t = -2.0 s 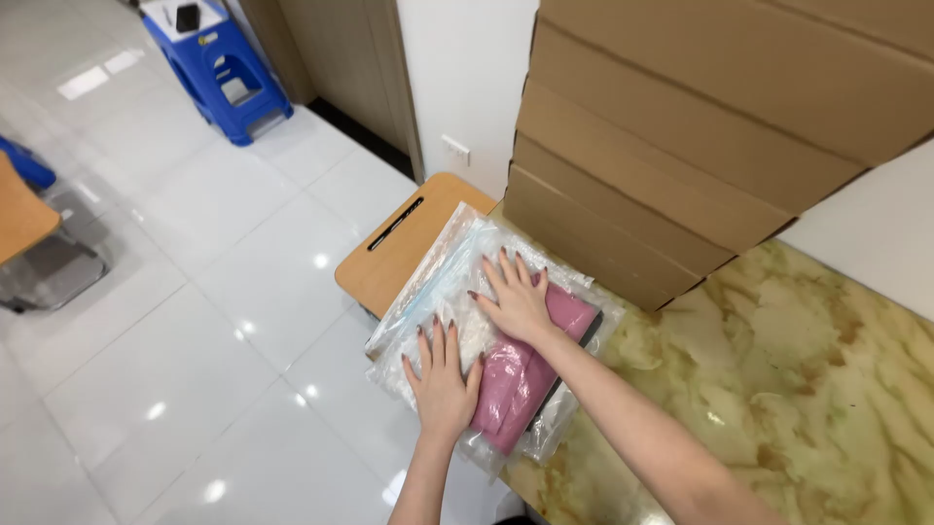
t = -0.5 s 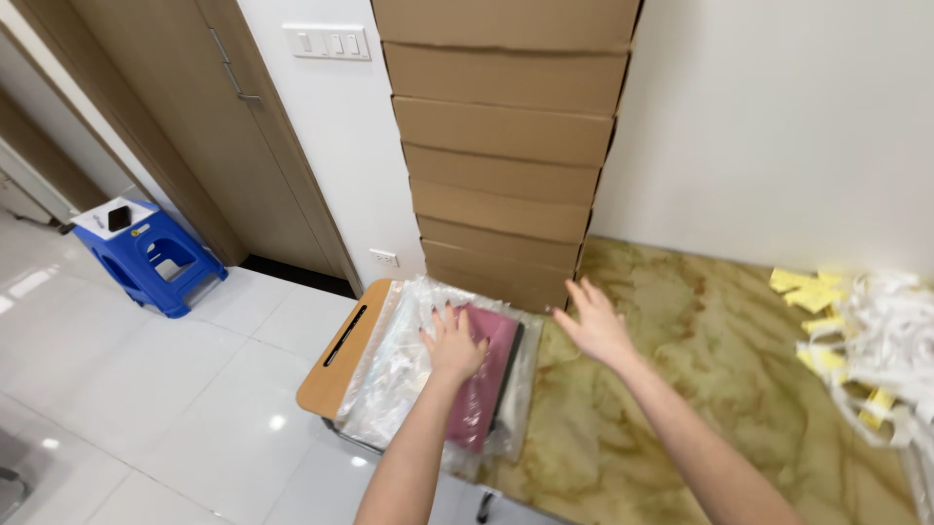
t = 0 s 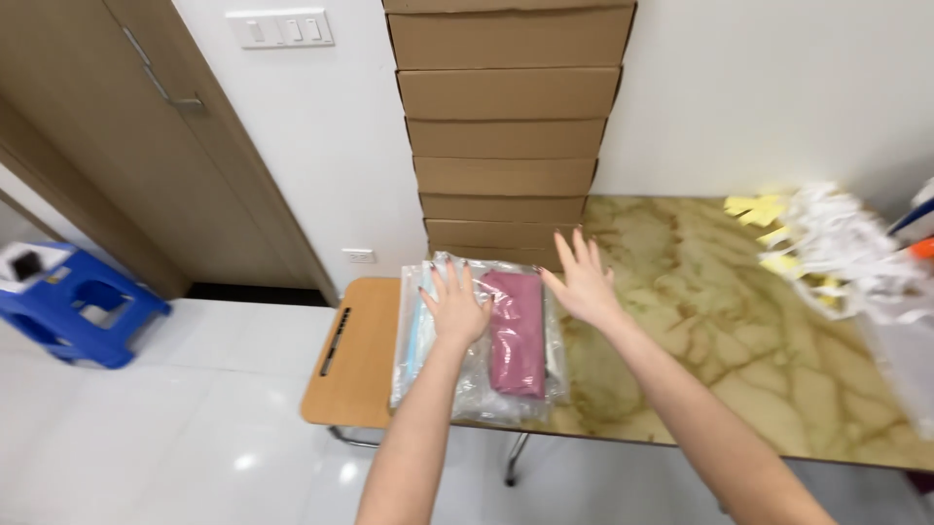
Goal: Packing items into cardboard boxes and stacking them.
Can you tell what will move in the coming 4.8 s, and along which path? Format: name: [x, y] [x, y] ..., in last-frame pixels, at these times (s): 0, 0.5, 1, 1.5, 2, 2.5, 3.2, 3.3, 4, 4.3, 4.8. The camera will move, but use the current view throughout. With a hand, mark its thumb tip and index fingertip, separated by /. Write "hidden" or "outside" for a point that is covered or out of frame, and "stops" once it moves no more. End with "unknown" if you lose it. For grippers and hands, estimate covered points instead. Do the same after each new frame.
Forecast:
brown cardboard mailer box: hidden hidden outside outside outside outside outside [502, 51] [564, 393] [620, 385] [745, 378]
left hand: [490, 301]/[464, 267] [482, 196]/[452, 154] outside outside outside outside [353, 39]/outside [358, 88]/[339, 32] [451, 419]/[438, 375] [509, 397]/[498, 354] [645, 374]/[635, 342]
right hand: [542, 271]/[556, 236] [551, 162]/[583, 113] outside outside outside outside [690, 63]/[680, 48] [697, 107]/[691, 89] [725, 457]/[727, 432] [786, 486]/[787, 464] [895, 459]/[884, 442]

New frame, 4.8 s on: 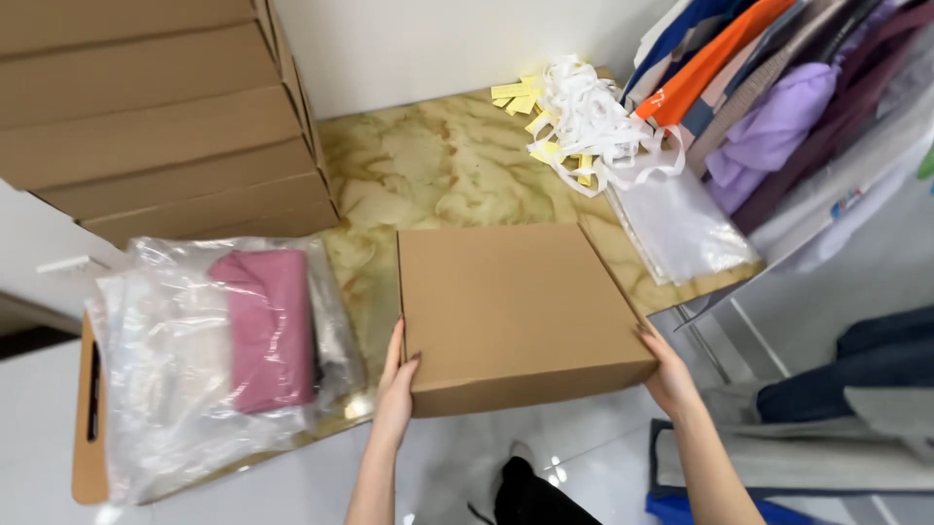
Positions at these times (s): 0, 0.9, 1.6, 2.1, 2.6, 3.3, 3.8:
brown cardboard mailer box: [518, 314] [471, 177] [478, 175] [482, 175] [489, 162] [464, 118] [474, 124]
left hand: [413, 361]/[400, 321] [432, 201]/[416, 181] [422, 210]/[407, 221] [424, 194]/[405, 228] [429, 177]/[422, 221] outside [418, 214]/[414, 214]
right hand: [642, 336]/[636, 318] [552, 194]/[560, 171] [569, 179]/[580, 194] [561, 168]/[582, 188] [587, 134]/[601, 141] outside unknown

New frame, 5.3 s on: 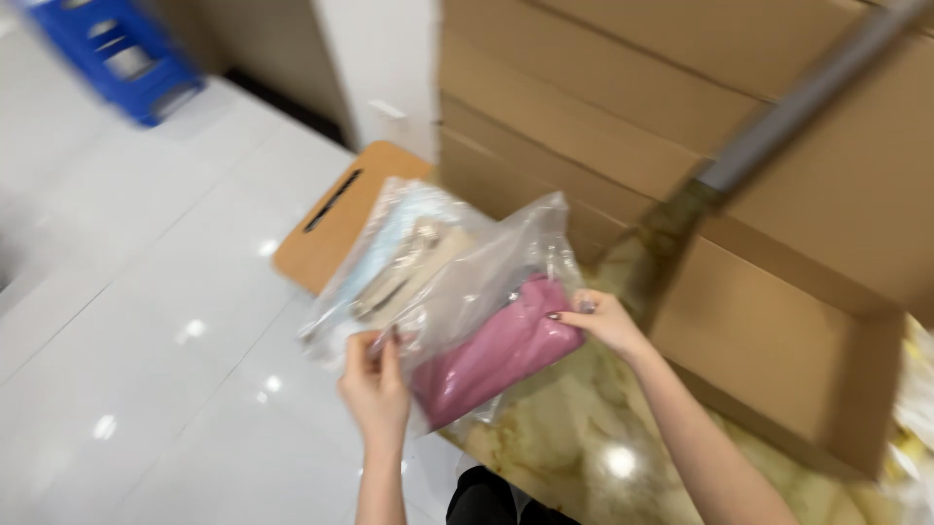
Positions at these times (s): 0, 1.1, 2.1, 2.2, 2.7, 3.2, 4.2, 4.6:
brown cardboard mailer box: [788, 314] [788, 314] [812, 301] [826, 298] [867, 350] [797, 339] outside outside
pink garment in clear plastic bag: [489, 332] [800, 325] [825, 322] [825, 322] hidden hidden hidden hidden
left hand: [391, 339]/[391, 340] [757, 274]/[765, 233] [763, 165]/[749, 176] [751, 190]/[737, 199] [698, 351]/[737, 303] [650, 383]/[688, 338] [853, 152]/[814, 134] [868, 129]/[811, 161]
right hand: [557, 316]/[580, 317] [832, 379]/[887, 368] outside outside outside [868, 522]/[883, 459] outside outside

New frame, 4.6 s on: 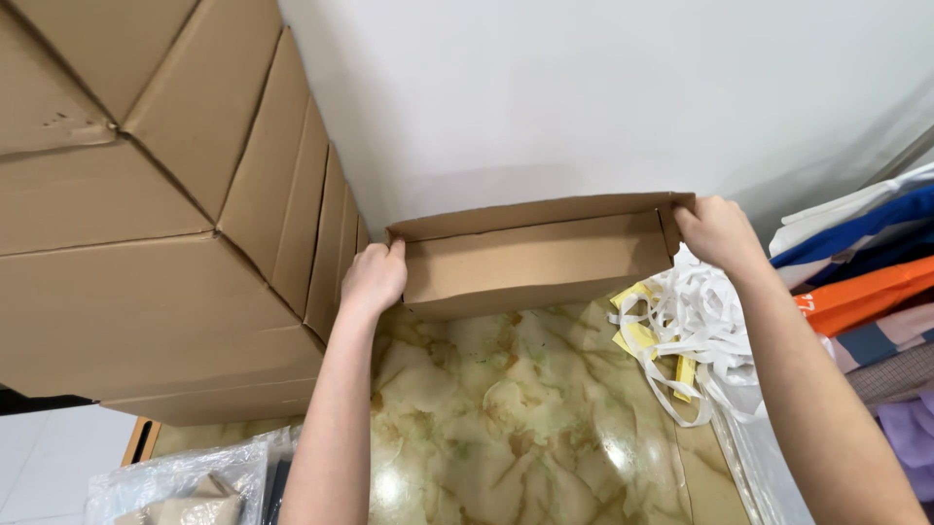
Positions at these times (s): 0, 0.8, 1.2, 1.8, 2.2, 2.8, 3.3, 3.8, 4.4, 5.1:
brown cardboard mailer box: [537, 260] [530, 257] [539, 345] [502, 350] [474, 321] [459, 333] stops
left hand: [395, 239]/[398, 268] [420, 259]/[420, 241] [441, 412]/[405, 372] [460, 441]/[424, 405] [480, 405]/[451, 364] [460, 432]/[430, 395] outside outside outside unknown
right hand: [681, 211]/[694, 232] [673, 227]/[647, 221] [685, 385]/[698, 345] [602, 433]/[642, 391] [555, 384]/[584, 347] [538, 393]/[559, 349] [332, 491]/[361, 408] [124, 410]/[216, 311] outside/[121, 255] unknown

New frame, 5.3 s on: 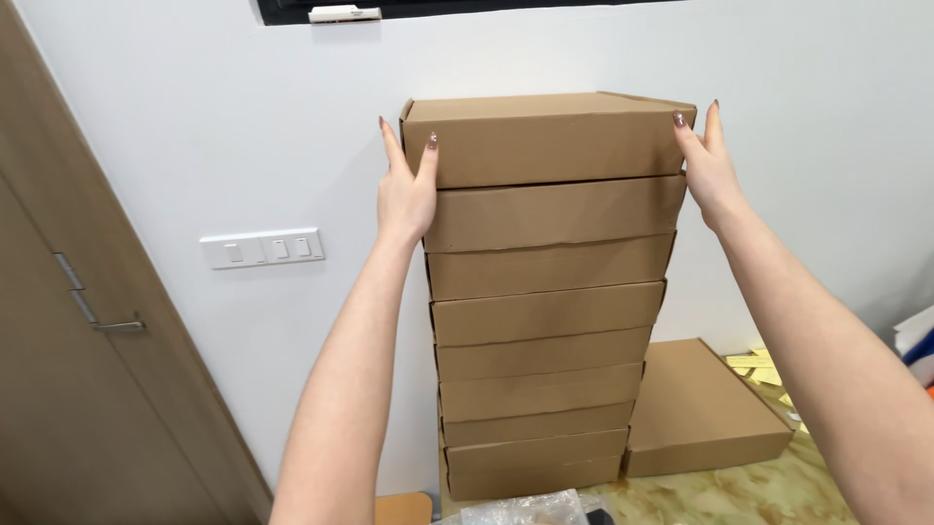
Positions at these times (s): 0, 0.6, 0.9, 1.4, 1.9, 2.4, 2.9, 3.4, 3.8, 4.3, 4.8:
brown cardboard mailer box: [549, 140] [585, 164] [585, 157] [760, 375] outside outside outside outside outside outside [851, 512]
left hand: [436, 143]/[382, 121] [401, 113]/[377, 139] [431, 162]/[404, 152] [625, 524]/[574, 458] outside outside outside outside outside [877, 503]/[801, 514] [775, 411]/[718, 395]
right hand: [676, 114]/[717, 101] [780, 108]/[775, 109] [750, 153]/[758, 137] outside outside outside outside outside outside outside [927, 411]/outside

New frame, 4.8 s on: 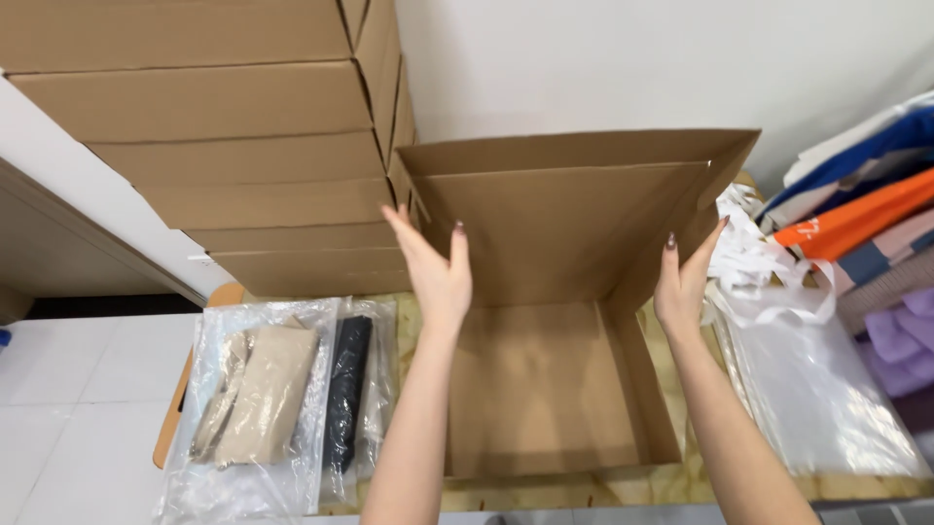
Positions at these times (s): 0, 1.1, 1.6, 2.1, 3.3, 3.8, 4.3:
beige garment in clear plastic bag: [258, 394] [258, 394] [278, 393] [269, 414] [490, 376] [541, 364] [541, 364]
left hand: [459, 231]/[384, 208] [254, 491]/[216, 501] [263, 507]/[271, 519] [248, 524]/outside [408, 389]/[416, 395] [457, 322]/[442, 305] [435, 263]/[435, 273]
right hand: [670, 242]/[726, 217] [368, 317]/[355, 300] [307, 315]/[312, 311] [313, 330]/[316, 329] [579, 349]/[581, 356] [638, 334]/[643, 320] [632, 251]/[635, 256]

